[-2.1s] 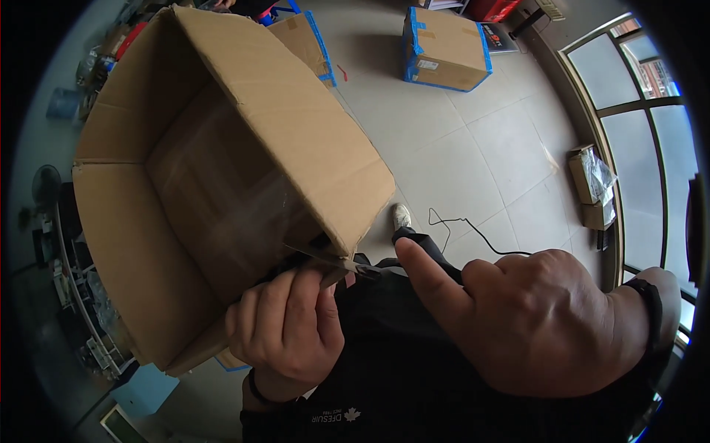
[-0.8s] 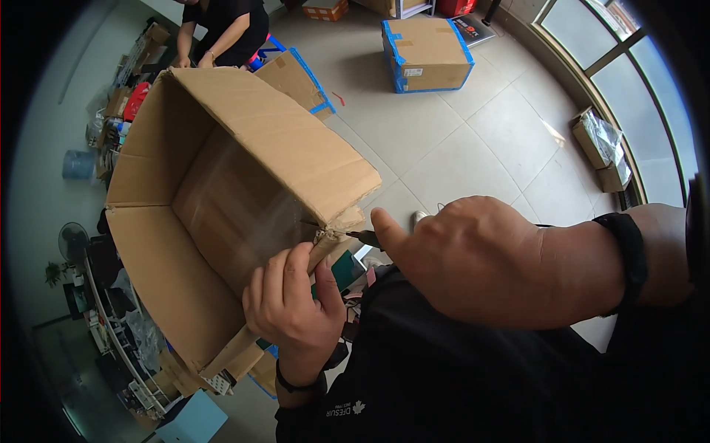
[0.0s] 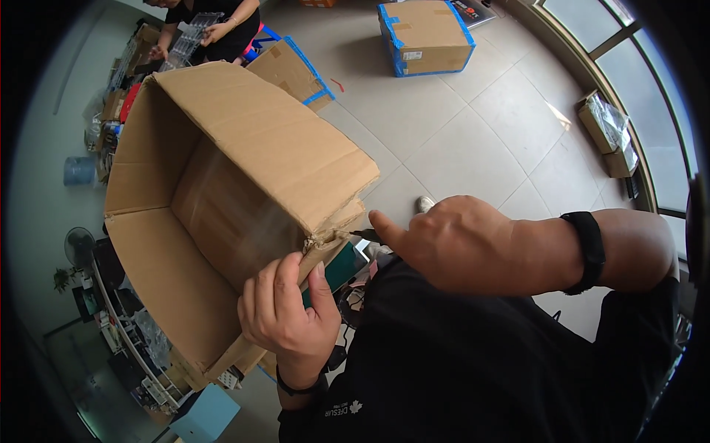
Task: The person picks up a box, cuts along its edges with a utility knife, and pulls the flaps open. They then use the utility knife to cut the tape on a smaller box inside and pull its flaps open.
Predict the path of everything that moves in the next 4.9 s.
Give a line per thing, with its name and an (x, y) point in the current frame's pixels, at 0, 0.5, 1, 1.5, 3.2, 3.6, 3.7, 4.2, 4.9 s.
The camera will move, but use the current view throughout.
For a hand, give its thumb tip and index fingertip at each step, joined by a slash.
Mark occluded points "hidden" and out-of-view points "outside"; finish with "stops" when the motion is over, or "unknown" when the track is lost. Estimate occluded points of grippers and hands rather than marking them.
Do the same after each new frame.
open brown cardboard box: (227, 210) (227, 210) (252, 242) (238, 230) (212, 215) (229, 193) (233, 191) (235, 183) (213, 181)
dark green utility knife: (372, 235) (404, 235) hidden hidden (406, 76) (429, 39) (434, 37) outside (248, 4)
left hand: (316, 260)/(295, 252) (333, 268)/(315, 258) (370, 270)/(319, 254) (351, 278)/(333, 254) (331, 327)/(303, 340) (216, 301)/(218, 303) (219, 298)/(221, 304) (270, 266)/(275, 290) (278, 249)/(240, 276)
right hand: (423, 251)/(378, 209) (446, 253)/(406, 216) (453, 250)/(443, 240) (433, 238)/(422, 233) (385, 96)/(379, 88) (411, 68)/(407, 48) (414, 61)/(407, 44) (327, 8)/(315, 13) (237, 21)/(245, 27)

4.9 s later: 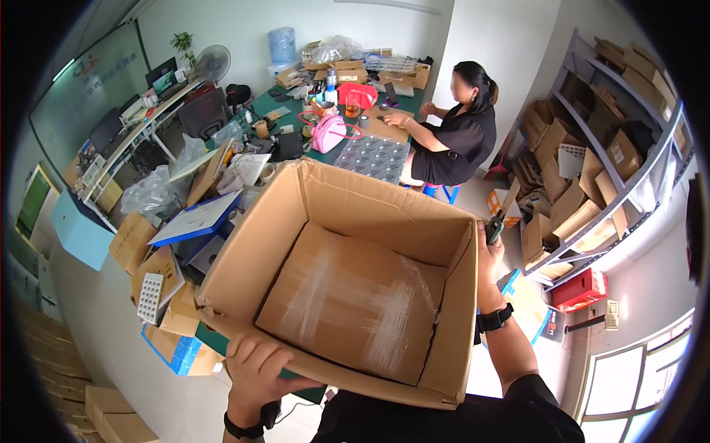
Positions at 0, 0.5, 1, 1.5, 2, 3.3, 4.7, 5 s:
open brown cardboard box: (349, 288) (353, 255) (365, 231) (366, 237) (399, 227) (396, 246) (396, 243) (412, 226)
dark green utility knife: (496, 225) (418, 158) (370, 137) (485, 220) (501, 257) (527, 264) (517, 268) (497, 264)
left hand: (332, 380)/(296, 362) (374, 354)/(335, 357) (386, 330)/(349, 346) (407, 316)/(383, 310) (456, 274)/(448, 263) (481, 280)/(475, 263) (475, 280)/(468, 269) (472, 272)/(461, 266)
right hand: (479, 222)/(475, 231) (404, 165)/(403, 170) (365, 144)/(367, 146) (482, 236)/(477, 231) (511, 267)/(502, 247) (545, 263)/(529, 246) (537, 269)/(531, 255) (523, 267)/(523, 258)

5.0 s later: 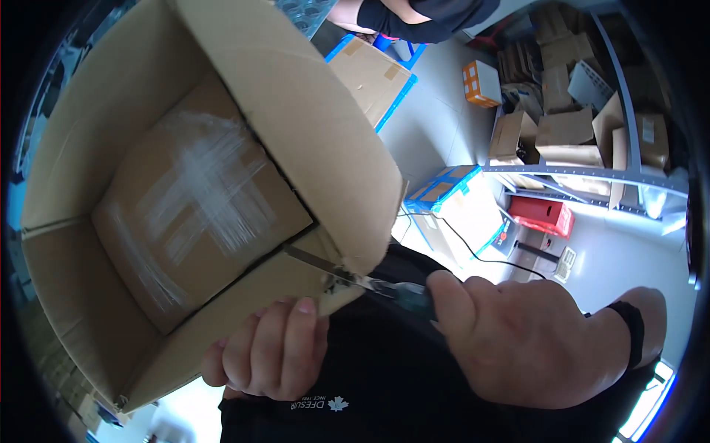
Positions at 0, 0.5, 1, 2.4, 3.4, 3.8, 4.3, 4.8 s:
open brown cardboard box: (205, 199) (203, 197) (198, 199) (204, 209) (199, 217) (193, 216) (180, 209) (139, 238)
dark green utility knife: (399, 292) (362, 283) (398, 286) (439, 289) hidden hidden hidden (461, 182)
left hand: (331, 307)/(306, 299) (316, 292)/(286, 287) (320, 296)/(292, 290) (345, 325)/(329, 307) (353, 325)/(327, 313) (354, 329)/(330, 307) (329, 307)/(324, 294) (317, 294)/(282, 285)
right hand: (448, 325)/(459, 304) (431, 332)/(444, 312) (444, 328)/(452, 307) (470, 315)/(470, 287) (434, 271)/(428, 254) (410, 260)/(410, 258) (387, 251)/(382, 244) (462, 190)/(450, 189)

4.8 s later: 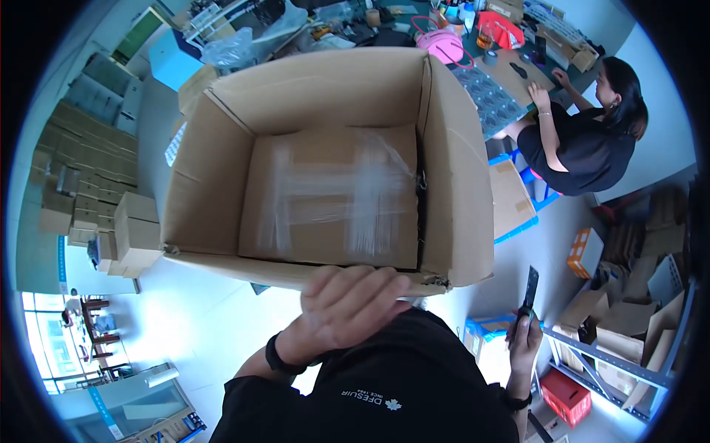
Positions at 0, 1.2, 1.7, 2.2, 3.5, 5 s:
open brown cardboard box: (331, 179) (287, 192) (300, 170) (291, 193) (303, 185) (297, 187)
dark green utility knife: (525, 310) (458, 109) (440, 70) (285, 178) (364, 140) (304, 188)
left hand: (404, 301)/(395, 277) (258, 326)/(240, 325) (184, 170)/(177, 153) (220, 127)/(215, 131) (215, 130)/(203, 138) (218, 127)/(211, 133)
right hand: (522, 316)/(514, 312) (458, 141)/(458, 130) (457, 90)/(443, 56) (300, 186)/(293, 172) (380, 153)/(386, 150) (298, 193)/(311, 175)

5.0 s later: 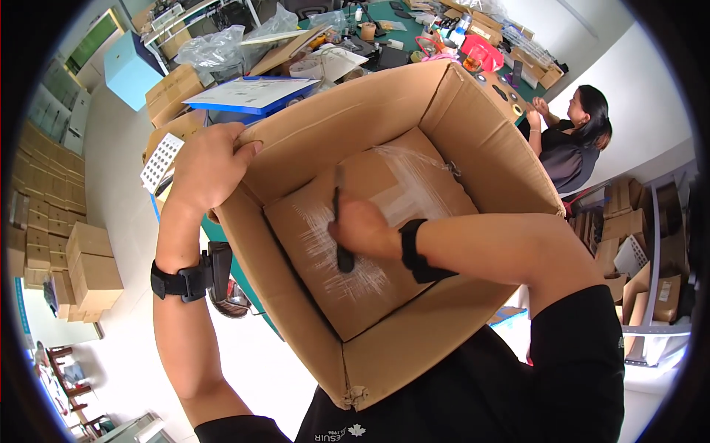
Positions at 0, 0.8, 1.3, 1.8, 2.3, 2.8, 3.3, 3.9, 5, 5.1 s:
open brown cardboard box: (377, 227) (379, 236) (375, 229) (384, 223) (370, 227) (376, 235) (381, 228) (391, 230) (385, 239) (380, 244)
dark green utility knife: (339, 221) (304, 218) (311, 204) (426, 163) (375, 253) (347, 291) (318, 192) (297, 223) (374, 282) (377, 291)
left hand: (256, 147)/(236, 153) (258, 145)/(240, 150) (254, 146)/(235, 152) (254, 148)/(232, 156) (249, 141)/(221, 119) (288, 208)/(219, 173) (289, 237)/(232, 188) (276, 245)/(226, 196) (270, 240)/(222, 192) (269, 240)/(219, 192)
right hand: (335, 227)/(344, 205) (325, 226)/(312, 212) (336, 213)/(309, 203) (440, 175)/(430, 154) (400, 232)/(373, 227) (353, 272)/(343, 281) (336, 181)/(319, 180) (311, 232)/(298, 220) (387, 272)/(363, 273) (384, 267)/(359, 273)

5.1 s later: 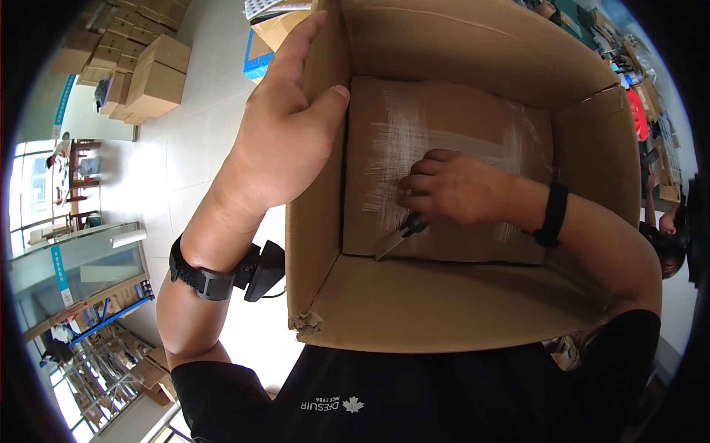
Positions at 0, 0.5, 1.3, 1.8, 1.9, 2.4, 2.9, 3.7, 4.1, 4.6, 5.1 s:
open brown cardboard box: (455, 175) (440, 173) (448, 175) (462, 174) (458, 169) (491, 173) (487, 174) (482, 176) (469, 170) (496, 176) (499, 165)
dark green utility knife: (410, 226) (387, 206) (380, 146) (478, 111) (504, 109) (640, 114) (647, 155) (657, 168) (658, 214) (627, 265) (617, 269)
left hand: (340, 89)/(315, 19) (343, 121)/outside (371, 82)/(328, 20) (344, 134)/(373, 124) (350, 137)/(380, 129) (414, 236)/(438, 177) unknown
right hand: (434, 208)/(406, 196) (424, 198)/(397, 191) (408, 142)/(381, 147) (500, 137)/(486, 101) (519, 140)/(506, 98) (658, 119)/(631, 68) (655, 168)/(646, 123) (644, 177)/(647, 158) (645, 226)/(645, 210) (609, 272)/(630, 243) (601, 276)/(623, 250)

